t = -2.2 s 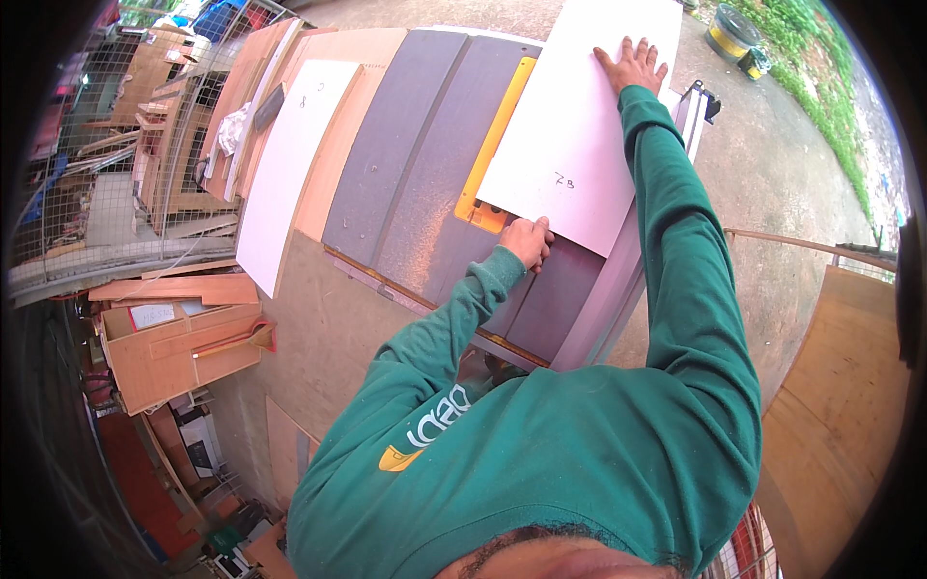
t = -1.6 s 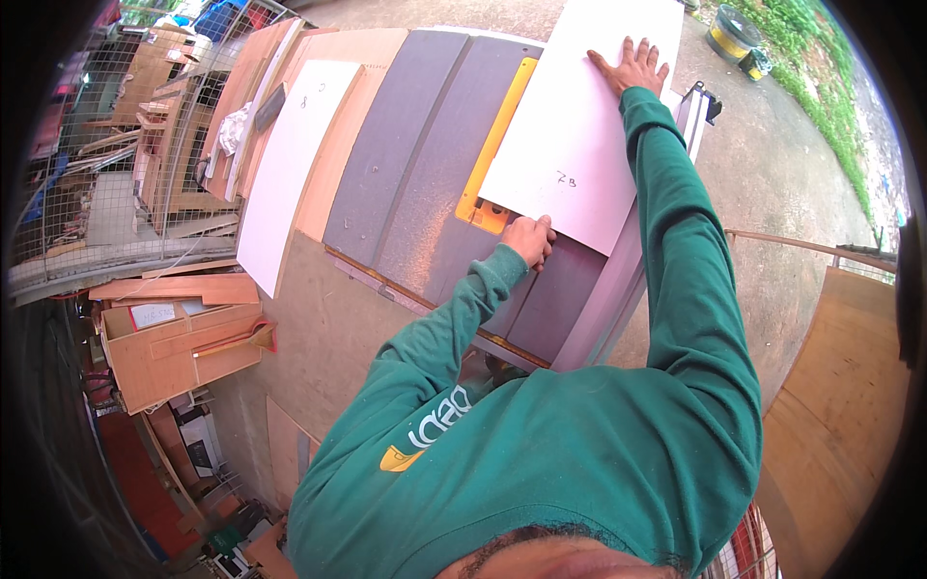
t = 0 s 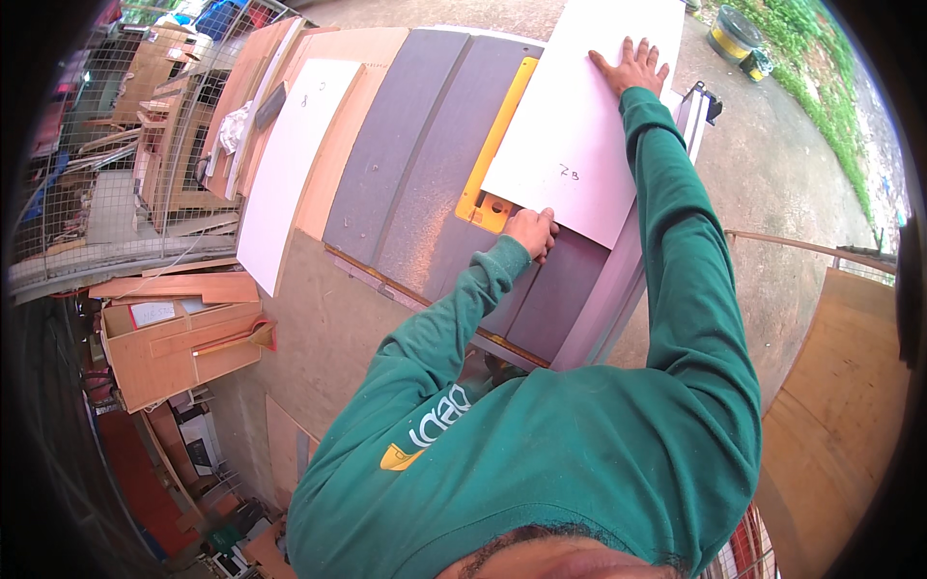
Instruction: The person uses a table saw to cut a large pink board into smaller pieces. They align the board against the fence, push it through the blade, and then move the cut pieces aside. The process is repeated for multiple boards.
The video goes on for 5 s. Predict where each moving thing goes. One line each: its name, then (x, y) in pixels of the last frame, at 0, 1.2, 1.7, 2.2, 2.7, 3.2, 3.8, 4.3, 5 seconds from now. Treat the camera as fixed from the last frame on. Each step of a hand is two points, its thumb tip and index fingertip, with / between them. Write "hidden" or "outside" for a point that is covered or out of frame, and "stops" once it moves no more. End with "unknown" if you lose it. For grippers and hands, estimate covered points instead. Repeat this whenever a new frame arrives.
left hand: (549, 208)/(552, 234) (552, 198)/(553, 225) (554, 194)/(555, 222) (554, 192)/(555, 220) (554, 192)/(557, 219) (555, 191)/(558, 216) (557, 188)/(559, 213) (559, 183)/(561, 210) (560, 181)/(562, 207)

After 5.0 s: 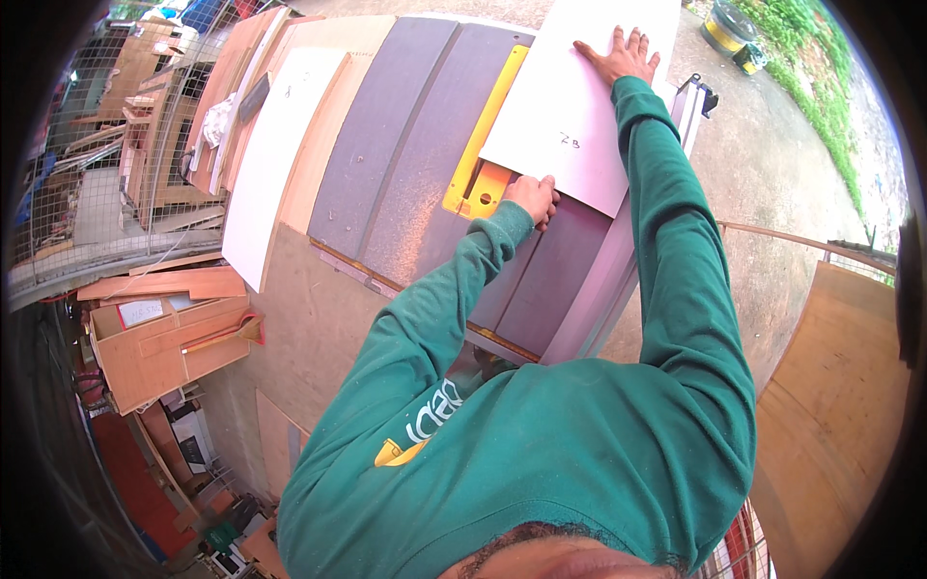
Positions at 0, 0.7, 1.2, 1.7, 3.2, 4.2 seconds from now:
pale pink board marked 2B: (581, 84) (580, 84) (582, 84) (582, 81) (590, 70) (606, 31)
left hand: (550, 175)/(552, 202) (551, 172)/(553, 199) (552, 170)/(554, 197) (553, 169)/(555, 195) (558, 157)/(562, 180) (585, 100)/(593, 121)

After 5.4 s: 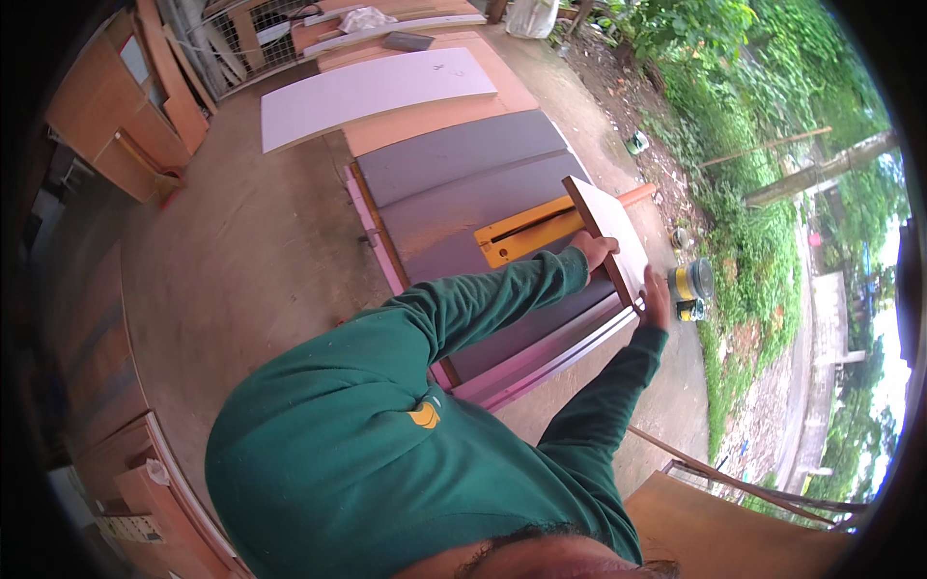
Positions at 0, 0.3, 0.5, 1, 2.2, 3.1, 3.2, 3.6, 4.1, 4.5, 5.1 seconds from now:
pale pink board marked 2B: (613, 232) (594, 230) (516, 210) (408, 178) (424, 150) (421, 140) stops
pale pink board marked 8 C: (377, 91) (377, 91) (377, 91) (377, 91) (377, 98) (320, 77) (296, 86) (262, 141) (376, 307) (389, 349) (390, 361)
left hand: (625, 251)/(624, 249) (574, 235)/(578, 230) (436, 230)/(456, 218) (320, 231)/(333, 219) (293, 117)/(303, 124) (250, 173)/(267, 173) (252, 198)/(268, 199) (197, 266)/(204, 264) (259, 349)/(265, 343) (265, 381)/(274, 372) (259, 384)/(270, 381)
right hand: (655, 273)/(652, 276) (619, 284)/(613, 272) (508, 272)/(529, 253) (356, 255)/(384, 244) (380, 213)/(414, 221) (295, 86)/(315, 78) (266, 106)/(285, 95) (240, 190)/(256, 183) (384, 355)/(379, 348) (428, 382)/(418, 391) (463, 315)/(493, 315)

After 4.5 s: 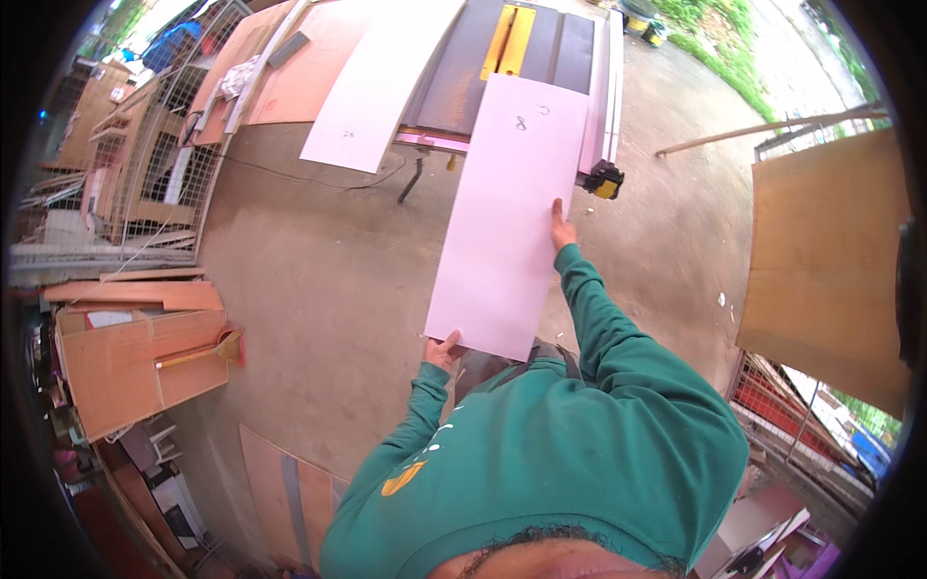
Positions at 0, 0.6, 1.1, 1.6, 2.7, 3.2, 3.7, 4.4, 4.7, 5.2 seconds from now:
pale pink board marked 8 C: (507, 210) (516, 209) (511, 193) (510, 182) (512, 179) (512, 175) (512, 171) (514, 167) (514, 164) (514, 160)
left hand: (456, 331)/(453, 323) (456, 335)/(459, 331) (456, 322)/(458, 319) (460, 310)/(461, 307) (461, 302)/(464, 302) (463, 297)/(463, 296) (465, 294)/(465, 293) (466, 289)/(463, 288) stops
right hand: (553, 198)/(552, 224) (526, 135)/(541, 118) unknown

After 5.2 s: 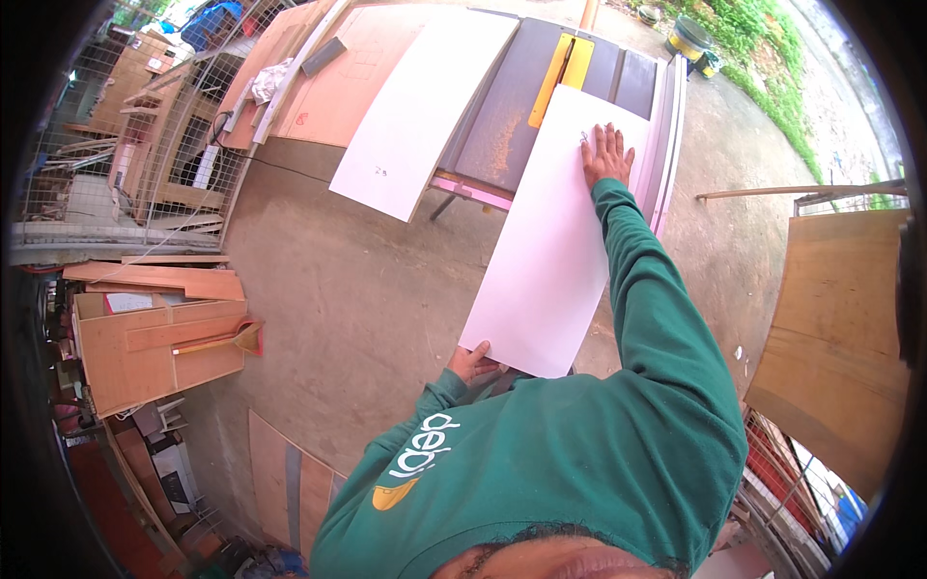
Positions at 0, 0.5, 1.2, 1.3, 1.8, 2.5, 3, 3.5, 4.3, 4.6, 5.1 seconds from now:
pale pink board marked 8 C: (555, 226) (555, 225) (556, 228) (556, 228) (557, 219) (557, 214) (558, 213) stops
left hand: (488, 341)/(487, 335) (488, 339)/(487, 333) (489, 341)/(490, 336) (490, 340)/(490, 336) (489, 331)/(488, 328) (492, 326)/(491, 323) (493, 324)/(491, 320) (494, 322)/(492, 319) stops

